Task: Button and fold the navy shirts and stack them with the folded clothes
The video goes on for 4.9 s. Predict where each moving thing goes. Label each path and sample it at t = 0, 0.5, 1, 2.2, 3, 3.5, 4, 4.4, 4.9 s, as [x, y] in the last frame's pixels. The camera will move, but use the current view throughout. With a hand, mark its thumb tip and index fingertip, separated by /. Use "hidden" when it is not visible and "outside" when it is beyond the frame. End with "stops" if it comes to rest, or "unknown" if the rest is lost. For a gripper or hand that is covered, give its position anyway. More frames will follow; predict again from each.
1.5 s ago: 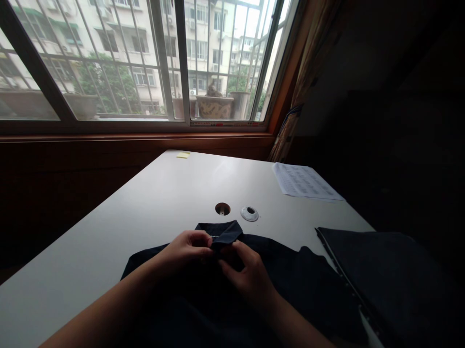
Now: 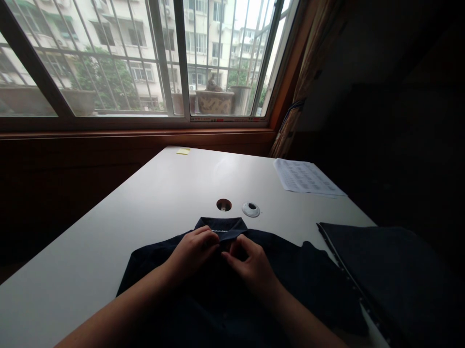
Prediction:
right hand: [226, 254]/[235, 258] [225, 256]/[235, 260] [226, 253]/[237, 256] [227, 251]/[234, 252] [230, 247]/[223, 242] stops

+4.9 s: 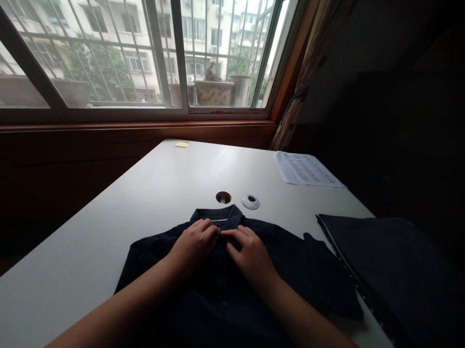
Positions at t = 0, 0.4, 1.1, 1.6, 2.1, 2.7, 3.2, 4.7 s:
left hand: [213, 234]/[216, 239] [216, 238]/[218, 239] [210, 235]/[220, 233] [213, 234]/[217, 236] [212, 231]/[216, 233] [212, 231]/[215, 232] [214, 231]/[215, 233] [206, 220]/[209, 220]
right hand: [232, 243]/[221, 235] [232, 243]/[223, 239] [231, 238]/[225, 235] [233, 232]/[229, 231] [242, 223]/[239, 223] [244, 230]/[239, 219] [229, 242]/[221, 236] [236, 232]/[233, 229]

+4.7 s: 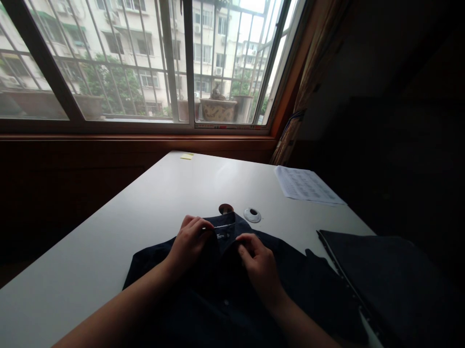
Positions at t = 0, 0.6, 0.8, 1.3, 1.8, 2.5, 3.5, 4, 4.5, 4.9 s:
left hand: [210, 232]/[214, 231] [222, 261]/[214, 264] [222, 264]/[216, 264] [220, 259]/[215, 260] [220, 259]/[219, 259] [220, 260]/[219, 258] [219, 269]/[215, 265] [221, 267]/[216, 264] [220, 267]/[217, 265] [215, 264]/[225, 254]
right hand: [240, 245]/[236, 242] [241, 241]/[238, 235] [241, 242]/[238, 236] [224, 271]/[224, 268] [223, 268]/[225, 268] [224, 266]/[225, 267] [224, 266]/[225, 269] [231, 258]/[231, 256] [230, 257]/[221, 257] [232, 254]/[225, 255]

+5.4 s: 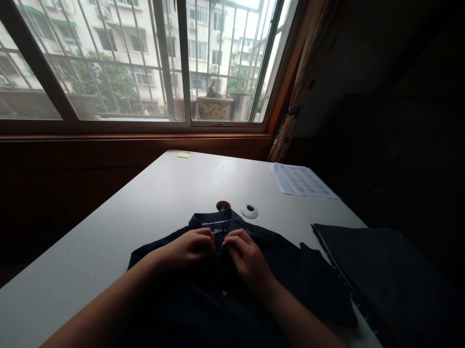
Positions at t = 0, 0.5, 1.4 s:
right hand: [230, 246]/[224, 247] [232, 247]/[226, 249] [225, 254]/[220, 256]

